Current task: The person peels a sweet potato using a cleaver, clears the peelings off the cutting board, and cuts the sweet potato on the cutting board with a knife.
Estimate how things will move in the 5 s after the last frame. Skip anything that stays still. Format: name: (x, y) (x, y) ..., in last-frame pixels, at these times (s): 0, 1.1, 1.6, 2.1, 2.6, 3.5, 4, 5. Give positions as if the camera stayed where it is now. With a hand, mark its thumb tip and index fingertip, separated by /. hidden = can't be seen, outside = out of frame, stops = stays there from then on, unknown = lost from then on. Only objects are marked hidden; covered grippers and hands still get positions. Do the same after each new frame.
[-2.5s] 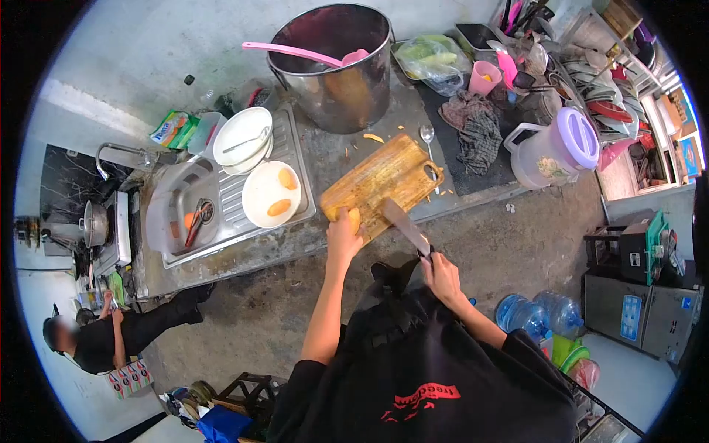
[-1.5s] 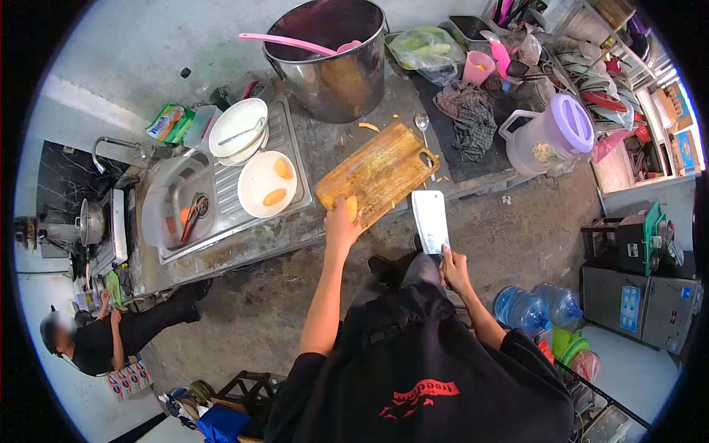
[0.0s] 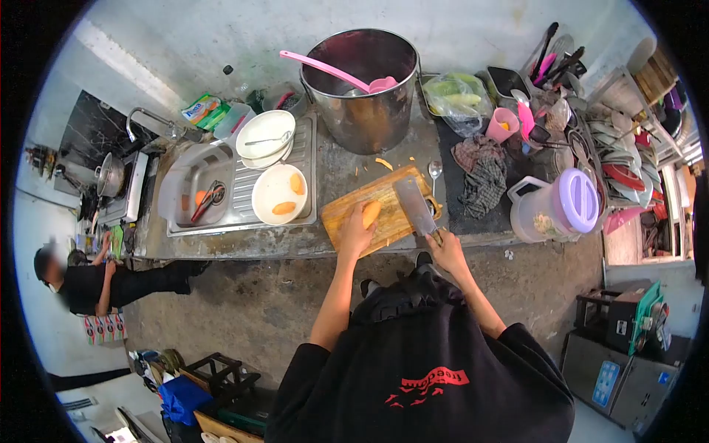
steel cleaver: (415, 207) (410, 206) (411, 203) (399, 206) (394, 210) (391, 212) stops
peeled sweet potato: (370, 214) (382, 212) (386, 215) (389, 215) (388, 217) (385, 215) (387, 216) (394, 221)
left hand: (376, 222)/(365, 202) (388, 214)/(377, 205) (386, 212)/(380, 207) (385, 214)/(378, 208) (385, 214)/(380, 214) (385, 213)/(381, 214) (385, 213)/(381, 213) (370, 205)/(368, 213)
right hand: (428, 237)/(435, 240) (422, 234)/(427, 233) (424, 218)/(424, 243) (414, 225)/(417, 248) (411, 229)/(413, 252) (408, 234)/(415, 256) (406, 237)/(414, 255) (401, 242)/(413, 257)

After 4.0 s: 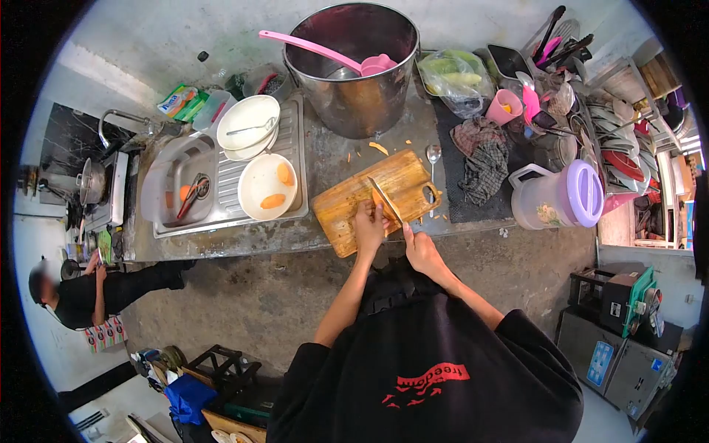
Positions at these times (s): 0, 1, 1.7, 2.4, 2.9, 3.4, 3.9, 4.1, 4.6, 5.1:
steel cleaver: (387, 202) (383, 205) (395, 217) (395, 217) (393, 214) (397, 217) (400, 218) (395, 217) stops
left hand: (381, 203)/(376, 202) (365, 195)/(363, 203) (436, 183)/(441, 163) (444, 169)/(443, 141) (436, 169)/(439, 135) (450, 182)/(455, 144) (446, 187)/(450, 144) (439, 188)/(443, 148) (433, 169)/(430, 133) (429, 189)/(425, 158)

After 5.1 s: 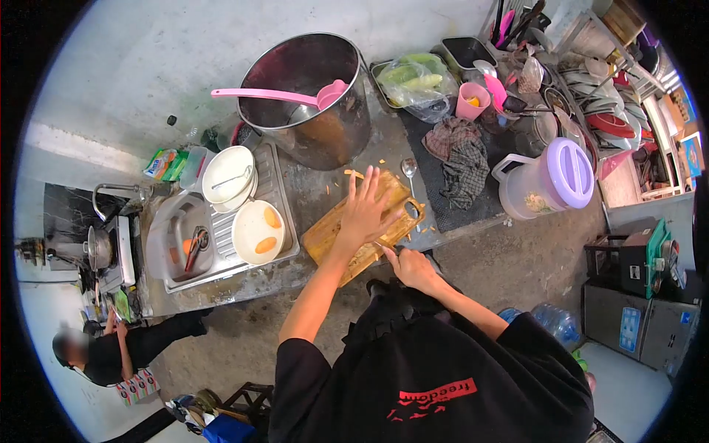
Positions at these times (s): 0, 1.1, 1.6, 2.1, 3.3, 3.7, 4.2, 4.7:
steel cleaver: (379, 245) (379, 236) (379, 236) (380, 236) (369, 228) stops
left hand: (403, 209)/(394, 178) (398, 183)/(388, 144) (390, 180)/(386, 145) (380, 184)/(371, 156) (367, 231)/(354, 229) (365, 237)/(351, 232) (365, 236)/(353, 236) (365, 227)/(360, 233)

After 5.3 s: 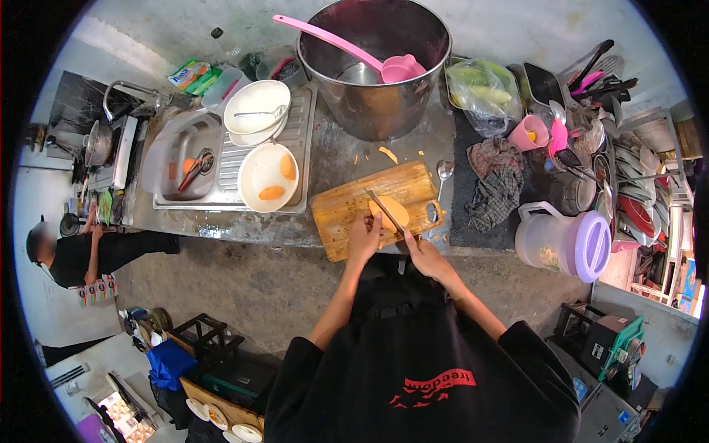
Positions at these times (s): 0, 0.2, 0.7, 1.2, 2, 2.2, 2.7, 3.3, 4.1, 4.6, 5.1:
steel cleaver: (388, 214) (387, 213) (387, 215) (384, 215) (380, 216) (380, 215) (381, 212) (382, 213) (383, 220) (377, 219) (410, 188)
left hand: (380, 213)/(376, 214) (384, 217)/(373, 212) (381, 217)/(369, 201) (379, 217)/(369, 201) (378, 218)/(372, 216) (379, 218)/(374, 215) (381, 218)/(376, 220) (381, 218)/(380, 220) (381, 220)/(376, 219) (383, 222)/(378, 219) (289, 232)/(290, 242)
right hand: (407, 231)/(411, 251) (408, 233)/(412, 249) (408, 237)/(412, 257) (405, 242)/(411, 261) (401, 247)/(411, 261) (399, 248)/(410, 261) (400, 243)/(411, 258) (403, 240)/(407, 255) (402, 249)/(413, 264) (399, 243)/(409, 262) (430, 222)/(427, 239)

